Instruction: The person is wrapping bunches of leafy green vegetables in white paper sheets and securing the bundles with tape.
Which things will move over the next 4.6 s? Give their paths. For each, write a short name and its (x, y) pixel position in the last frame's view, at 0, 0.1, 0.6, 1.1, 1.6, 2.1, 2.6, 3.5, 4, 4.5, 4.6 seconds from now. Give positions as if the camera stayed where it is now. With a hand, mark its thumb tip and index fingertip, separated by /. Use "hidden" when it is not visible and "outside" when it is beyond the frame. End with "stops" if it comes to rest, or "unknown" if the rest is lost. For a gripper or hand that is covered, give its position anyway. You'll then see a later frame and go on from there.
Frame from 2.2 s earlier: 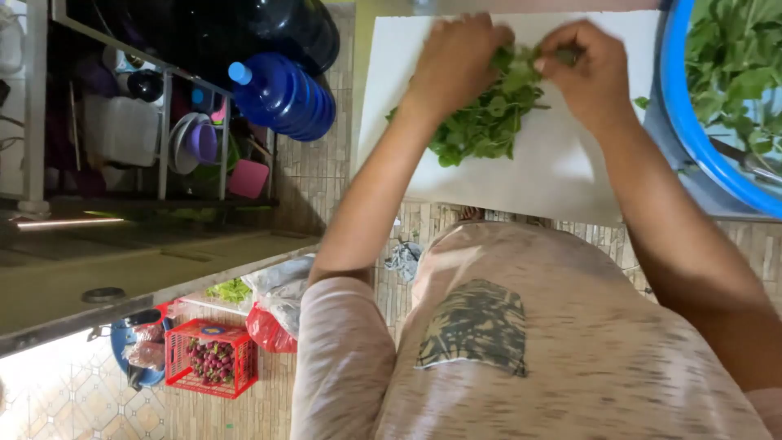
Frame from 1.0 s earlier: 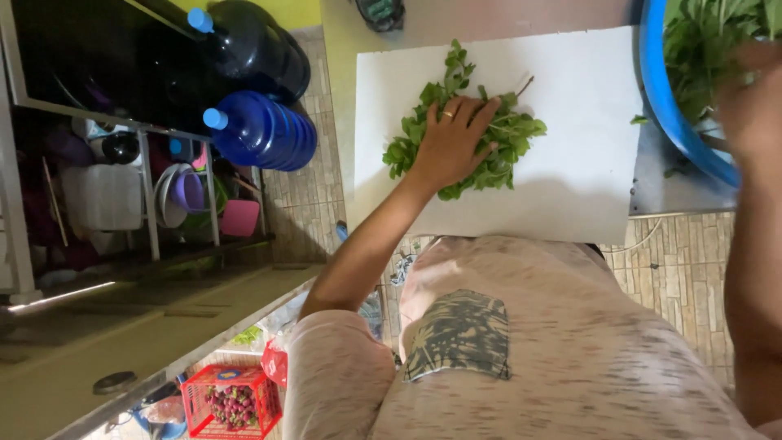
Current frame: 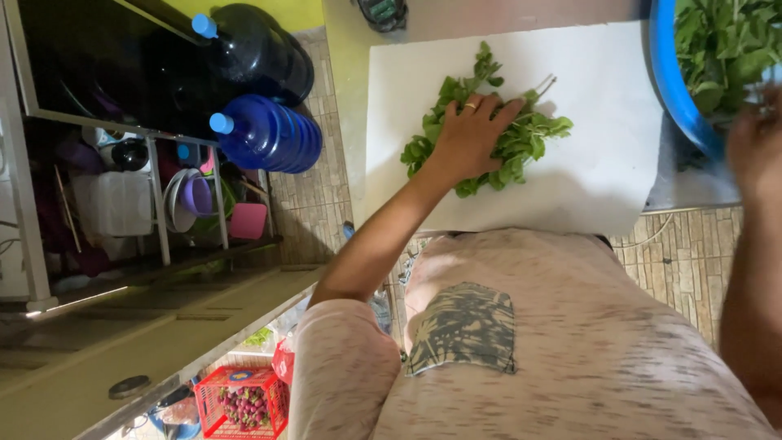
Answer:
bunch of leafy greens: (484, 134) (481, 132) (501, 121) (499, 141) (485, 163) (485, 161) (492, 158) (486, 161) (486, 168) (479, 169) (477, 171)
white paper sheet: (513, 128) (511, 122) (504, 119) (497, 122) stops
left hand: (498, 167)/(519, 103) (500, 167)/(516, 95) (499, 143)/(532, 74) (502, 164)/(531, 102) (490, 194)/(519, 136) (492, 197)/(516, 123) (501, 203)/(504, 108) (496, 192)/(477, 120) (487, 193)/(468, 137) (490, 189)/(470, 128) (488, 192)/(464, 110)
right hand: (750, 117)/(737, 101) (686, 146)/(696, 141) (611, 147)/(628, 115) (625, 152)/(630, 128) (618, 159)/(622, 142) unknown

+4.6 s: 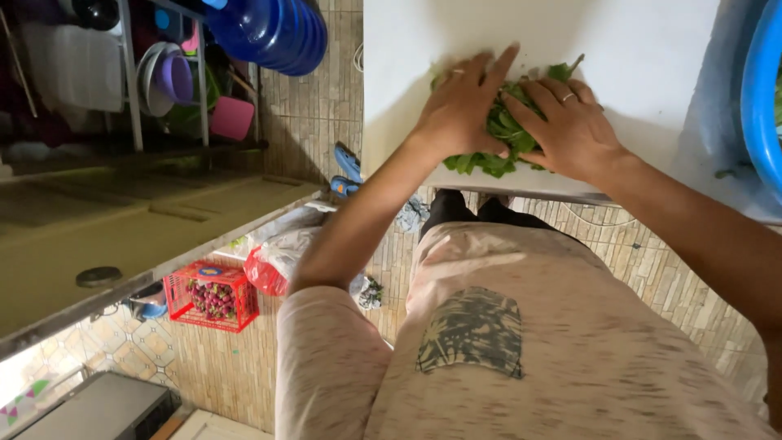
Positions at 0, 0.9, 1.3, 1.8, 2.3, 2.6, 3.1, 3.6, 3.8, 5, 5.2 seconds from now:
bunch of leafy greens: (503, 126) (482, 119) (481, 109) (483, 116) (483, 122) (481, 123) (478, 121) (469, 103) (467, 102) (482, 95) (483, 92)
white paper sheet: (535, 67) (531, 72) (529, 66) (534, 67) (532, 69) (530, 70) (529, 62) (531, 53) (530, 56) (541, 51) (545, 49)
left hand: (508, 151)/(512, 50) (504, 177)/(506, 183) (508, 158)/(524, 165) (530, 178)/(543, 183) (553, 180)/(573, 184) (579, 180)/(591, 189) (517, 172)/(534, 175) (534, 139)/(527, 157) (535, 138)/(536, 145) (447, 146)/(432, 139) (450, 142)/(432, 139)
right hand: (518, 155)/(509, 97) (528, 154)/(504, 101) (529, 152)/(505, 97) (529, 146)/(505, 97) (521, 146)/(503, 99) (523, 157)/(500, 101) (524, 152)/(499, 103) (525, 135)/(499, 108) (522, 134)/(501, 114) (540, 136)/(523, 102) (543, 137)/(524, 101)

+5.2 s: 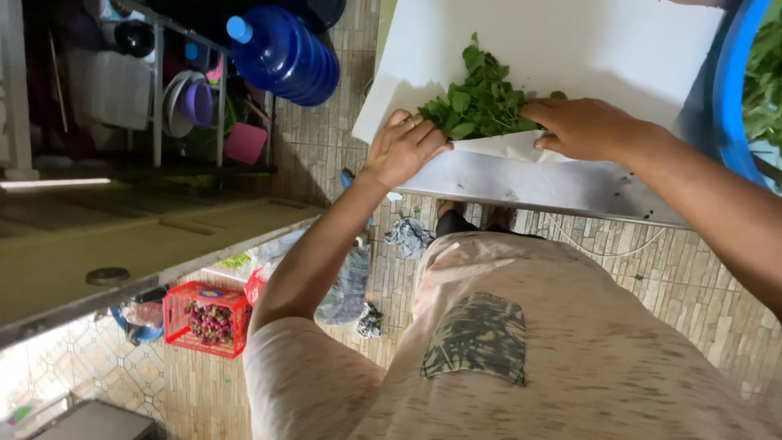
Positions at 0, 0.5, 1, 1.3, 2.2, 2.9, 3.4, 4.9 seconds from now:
bunch of leafy greens: (484, 101) (489, 93) (486, 97) (495, 99) (507, 91) (491, 90) (487, 84) (472, 97)
left hand: (453, 142)/(436, 141) (445, 82)/(423, 85) (488, 176)/(522, 100) (504, 150)/(513, 98) (506, 126)/(507, 106) (485, 112)/(488, 82) (453, 120)/(453, 112) (482, 176)/(509, 155)
right hand: (539, 142)/(522, 111) (537, 142)/(525, 109) (536, 145)/(518, 115) (547, 150)/(538, 102) (643, 104)/(656, 100) (500, 144)/(508, 98) (503, 140)/(511, 97) (491, 151)/(493, 111)

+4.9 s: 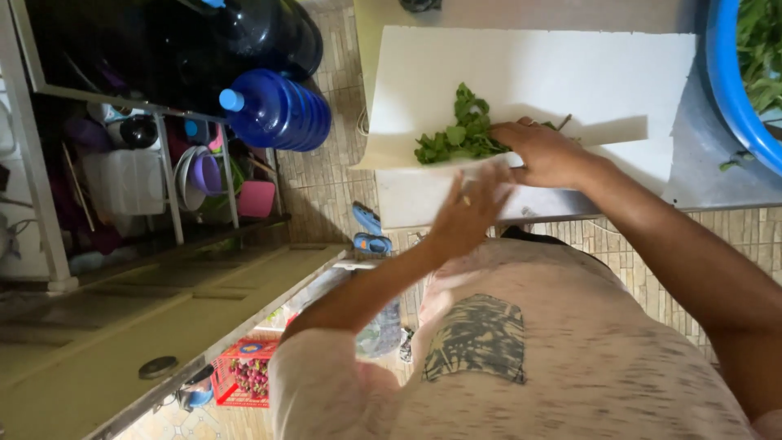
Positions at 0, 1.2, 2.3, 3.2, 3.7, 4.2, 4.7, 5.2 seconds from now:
bunch of leafy greens: (468, 132) (482, 104) (480, 102) hidden hidden hidden hidden hidden
left hand: (496, 208)/(519, 184) (499, 172)/(513, 133) (501, 168)/(514, 131) (507, 155)/(498, 114) (509, 131)/(488, 115) (512, 109)/(492, 97) (502, 93)/(473, 103) (411, 79)/(398, 99)
right hand: (499, 180)/(491, 140) (690, 148)/(690, 130) (507, 189)/(523, 135) (523, 168)/(541, 122) (523, 162)/(533, 125) (528, 151)/(532, 119) (528, 146)/(532, 122) (531, 144)/(532, 120)

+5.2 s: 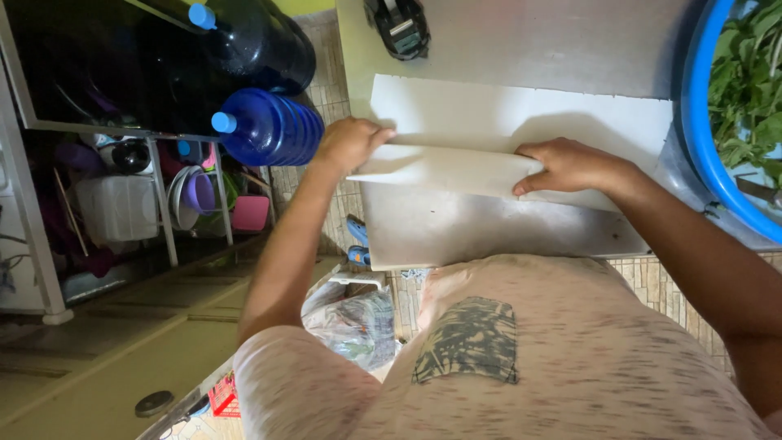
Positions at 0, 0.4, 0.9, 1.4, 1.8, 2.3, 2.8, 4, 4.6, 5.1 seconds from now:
white paper sheet: (507, 152) (507, 149) (506, 151) (511, 148) (511, 151) (516, 148) (512, 147) (508, 139) (507, 130) (507, 128)
left hand: (397, 128)/(386, 142) (376, 93)/(368, 97) (360, 132)/(354, 141) (508, 200)/(521, 157) (493, 193)/(515, 155) (498, 190)/(507, 151) (500, 182)/(506, 144) (484, 175)/(485, 133) (490, 170)/(479, 113) (489, 159)/(472, 112)
right hand: (512, 194)/(515, 166) (514, 192)/(515, 167) (512, 191)/(514, 164) (513, 194)/(509, 160) (517, 194)/(517, 155) (546, 185)/(551, 154) (671, 138)/(673, 140) (523, 171)/(523, 130) (522, 156)/(514, 113) (524, 159)/(511, 104)

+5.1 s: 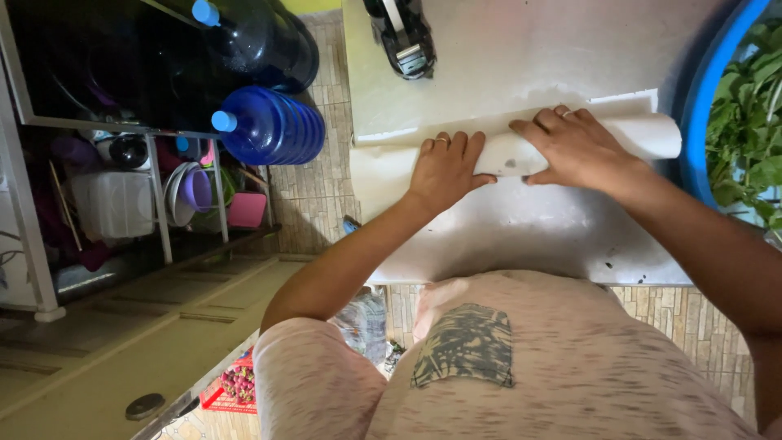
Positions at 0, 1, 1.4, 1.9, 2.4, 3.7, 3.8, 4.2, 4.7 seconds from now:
white paper sheet: (511, 152) (513, 140) (511, 138) (511, 132) (510, 130) (515, 142) (515, 148) (518, 178) (514, 205)
left hand: (492, 180)/(477, 135) (501, 183)/(499, 120) (490, 171)/(494, 115) (494, 160)/(493, 121) (495, 158)/(485, 112) (490, 169)/(485, 133) (490, 175)/(485, 140) (488, 201)/(495, 160) (483, 220)/(493, 185)
right hand: (526, 184)/(516, 128) (527, 162)/(514, 119) (526, 159)/(520, 114) (524, 153)/(522, 106) (523, 147)/(522, 104) (540, 165)/(536, 119) (542, 173)/(538, 125) (548, 204)/(553, 158) (553, 234)/(560, 189)

